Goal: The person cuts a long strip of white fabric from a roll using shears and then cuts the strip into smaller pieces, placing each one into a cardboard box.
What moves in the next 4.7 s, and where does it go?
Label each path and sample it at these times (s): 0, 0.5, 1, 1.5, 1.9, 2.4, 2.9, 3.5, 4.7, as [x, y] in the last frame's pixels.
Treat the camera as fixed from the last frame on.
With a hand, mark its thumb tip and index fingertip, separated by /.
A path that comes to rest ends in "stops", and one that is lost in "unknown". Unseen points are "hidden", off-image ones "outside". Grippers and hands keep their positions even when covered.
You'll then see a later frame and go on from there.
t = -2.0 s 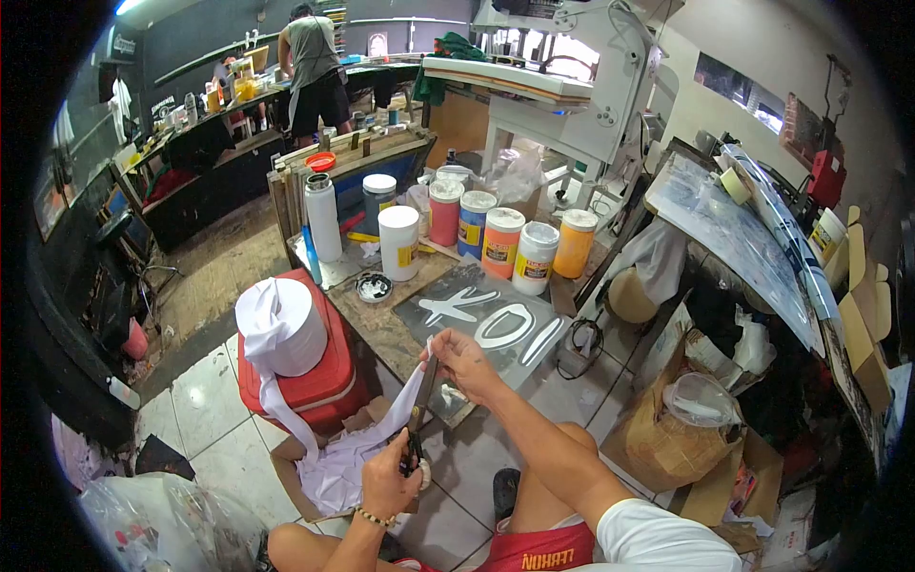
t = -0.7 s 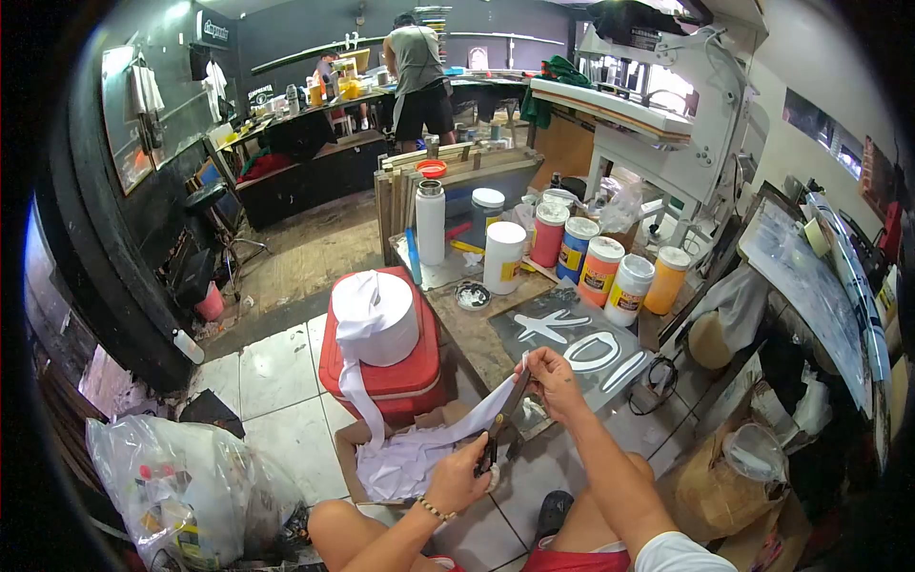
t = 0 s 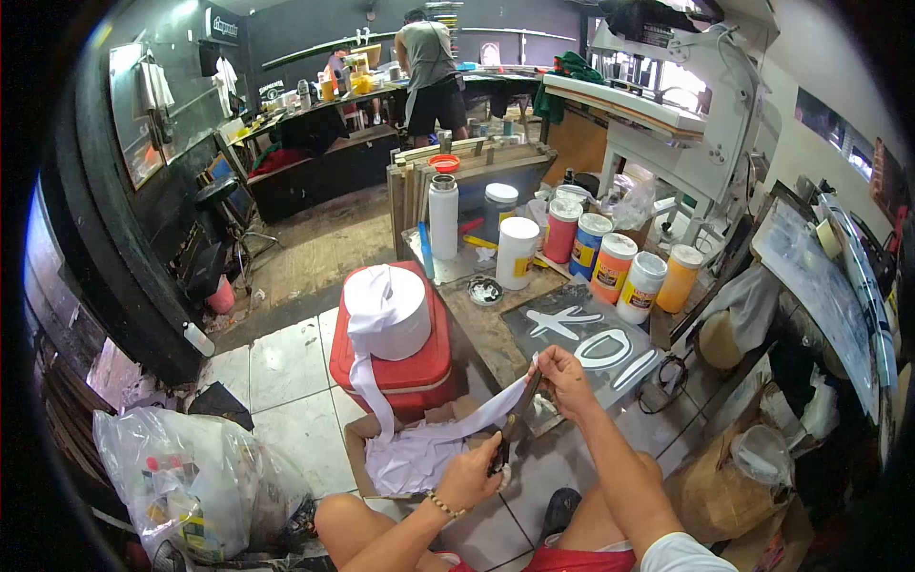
large metal shears: [512, 419] [516, 423] [514, 424] [509, 426] [510, 430] [511, 430] [510, 430] [513, 428] [534, 450]
long white fabric strip: [490, 413] [492, 414] [499, 409] [505, 416] [508, 418] [506, 418] [502, 420] [501, 416] [510, 390]
left hand: [500, 471]/[496, 430] [504, 473]/[500, 435] [505, 472]/[500, 433] [519, 474]/[506, 435] [517, 482]/[504, 443] [517, 482]/[507, 442] [515, 483]/[499, 442] [510, 476]/[506, 433] [529, 511]/[534, 461]
right hand: [543, 352]/[538, 360] [538, 355]/[533, 363] [539, 354]/[535, 361] [538, 356]/[533, 362] [530, 363]/[529, 371] [526, 364]/[527, 371] [524, 364]/[525, 371] [532, 358]/[529, 364] [561, 337]/[561, 330]

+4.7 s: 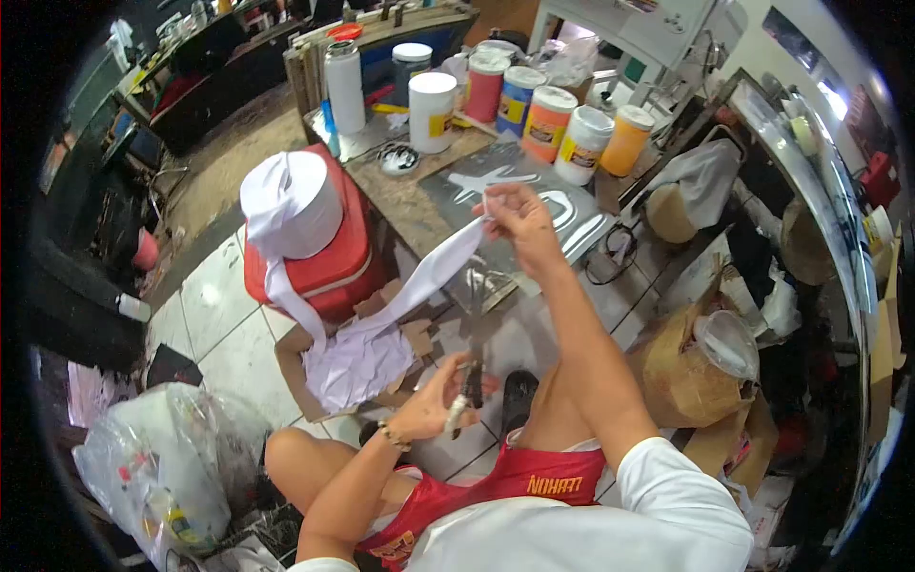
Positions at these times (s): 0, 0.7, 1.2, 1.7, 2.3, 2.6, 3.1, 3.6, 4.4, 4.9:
large metal shears: [473, 340] [433, 313] [441, 310] [447, 319] [437, 311] [435, 309] [440, 310] [430, 312] [371, 293] [349, 278]
long white fabric strip: [433, 270] [399, 275] [415, 286] [425, 292] [413, 287] [413, 296] [415, 297] [411, 305] [410, 301] [386, 307]
left hand: [480, 417]/[476, 354] [453, 374]/[445, 321] [458, 381]/[450, 329] [456, 385]/[451, 333] [455, 385]/[452, 330] [456, 383]/[451, 328] [454, 380]/[446, 329] [452, 379]/[440, 325] [412, 333]/[380, 295] [394, 325]/[360, 292]
right hand: [489, 198]/[489, 190] [503, 225]/[496, 221] [476, 236]/[470, 225] [459, 254]/[464, 262] [442, 263]/[430, 261] [436, 265]/[420, 269] [441, 261]/[428, 270] [434, 278]/[425, 281] [408, 294]/[392, 288] [390, 305]/[380, 308]

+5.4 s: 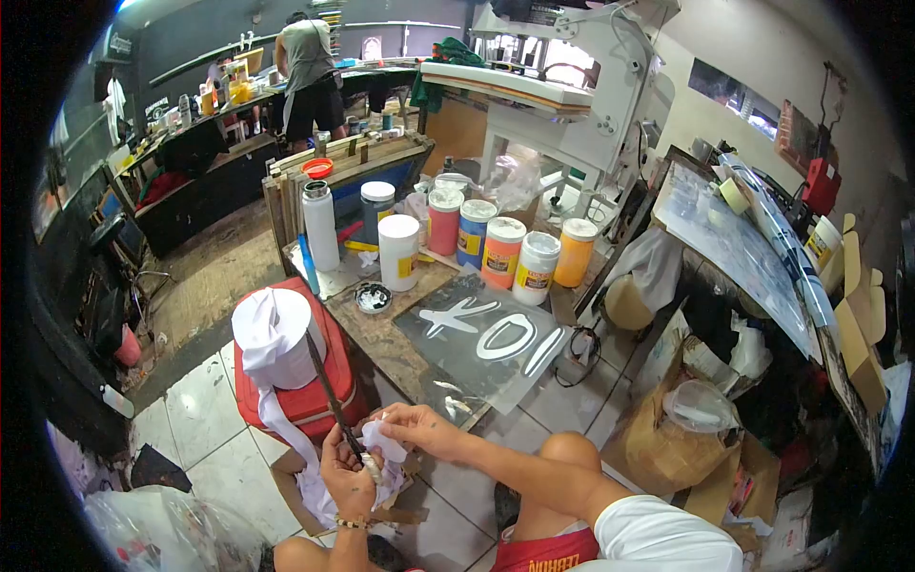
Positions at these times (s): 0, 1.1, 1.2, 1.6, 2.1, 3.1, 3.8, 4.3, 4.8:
large metal shears: [336, 409] [329, 408] [348, 410] [430, 439] [423, 441] stops
long white fabric strip: [379, 438] [394, 432] [394, 431] [406, 406] [408, 428] [403, 415] [411, 420] [400, 425] [400, 421]
left hand: [378, 446]/[343, 418] [339, 449]/[326, 422] [363, 452]/[344, 420] [441, 502]/[434, 460] [437, 487]/[434, 465] [433, 495]/[410, 442] [436, 500]/[420, 446] [439, 493]/[431, 446] [443, 498]/[434, 449]
right hand: [386, 426]/[375, 424] [408, 400]/[401, 390] [411, 395]/[402, 384] [439, 364]/[429, 354] [432, 394]/[429, 384] [441, 382]/[440, 385] [436, 376]/[431, 393] [431, 406]/[430, 409] [424, 401]/[399, 392]

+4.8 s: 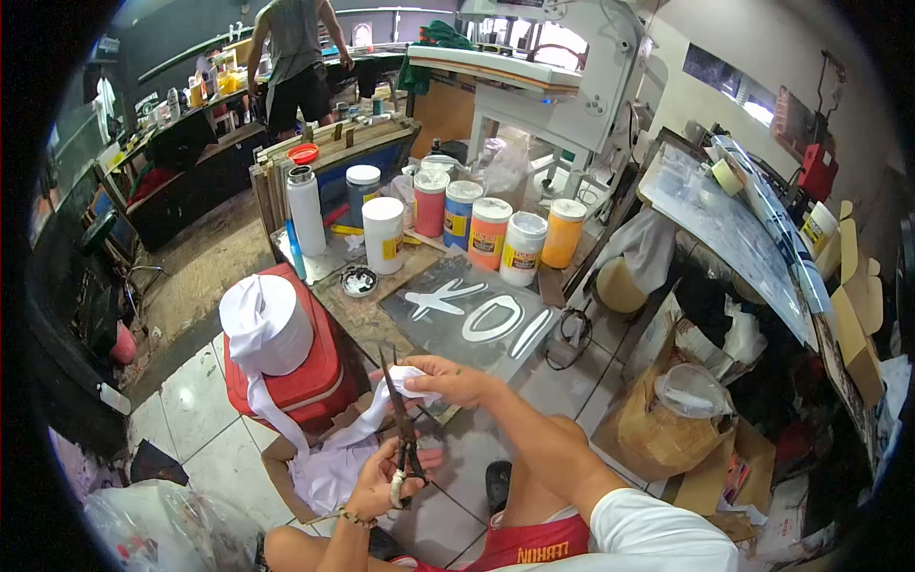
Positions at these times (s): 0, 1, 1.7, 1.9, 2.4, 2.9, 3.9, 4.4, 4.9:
large metal shears: [402, 422] [397, 417] [396, 417] [393, 419] [393, 423] [329, 407] [313, 403] [403, 419] [385, 420]
long white fabric strip: [380, 405] [376, 409] [380, 414] [400, 412] [376, 411] [370, 429] [369, 404] [376, 407] [362, 397]
left hand: [425, 484]/[417, 433] [422, 478]/[414, 435] [420, 474]/[411, 432] [418, 472]/[407, 430] [412, 466]/[403, 428] [366, 434]/[329, 402] [344, 445]/[321, 409] [419, 475]/[421, 437] [409, 471]/[395, 424]
right hand: [404, 383]/[380, 375] [401, 384]/[385, 383] [401, 391]/[382, 396] [395, 400]/[379, 406] [400, 392]/[378, 387] [369, 425]/[355, 427] [394, 362]/[391, 349] [425, 338]/[416, 329] [420, 364]/[415, 343]

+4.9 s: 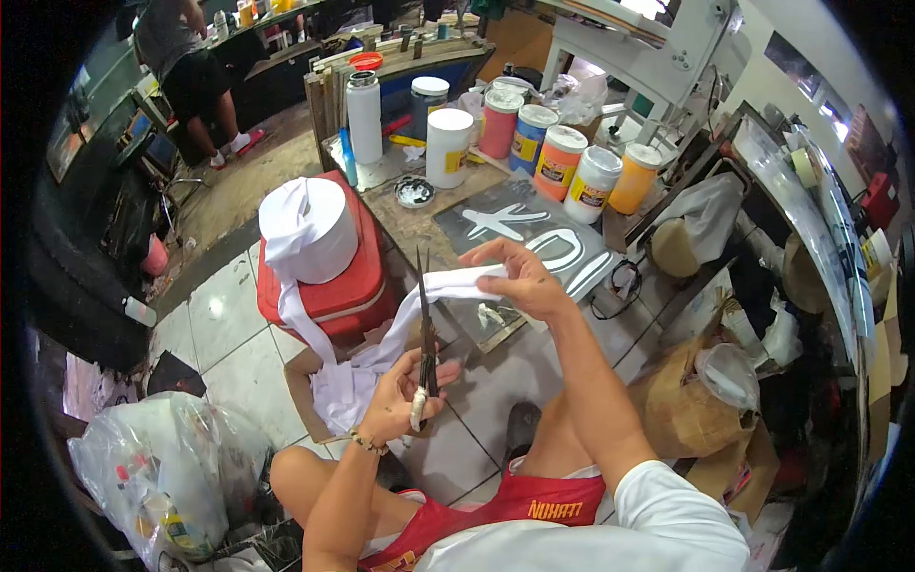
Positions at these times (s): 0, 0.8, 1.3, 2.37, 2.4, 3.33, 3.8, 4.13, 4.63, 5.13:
large metal shears: [427, 340] [448, 350] [442, 344] [429, 343] [431, 342] [325, 318] [385, 314] [405, 312] [398, 311] [406, 322]
long white fabric strip: [407, 312] [433, 327] [423, 327] [416, 335] [416, 334] [401, 358] [402, 350] [419, 346] [416, 357] [418, 375]
left hand: [445, 400]/[437, 347] [460, 416]/[453, 357] [451, 409]/[456, 360] [447, 397]/[441, 348] [446, 394]/[439, 347] [328, 363]/[315, 334] [402, 359]/[383, 323] [410, 368]/[388, 331] [399, 372]/[375, 329] [395, 385]/[377, 335]
right hand: [478, 283]/[476, 260] [467, 307]/[472, 313] [449, 297]/[444, 304] [434, 309]/[418, 317] [434, 309]/[417, 317] [404, 339]/[402, 333] [403, 347]/[397, 337] [446, 314]/[440, 304] [462, 302]/[462, 294] [592, 375]/[578, 384]

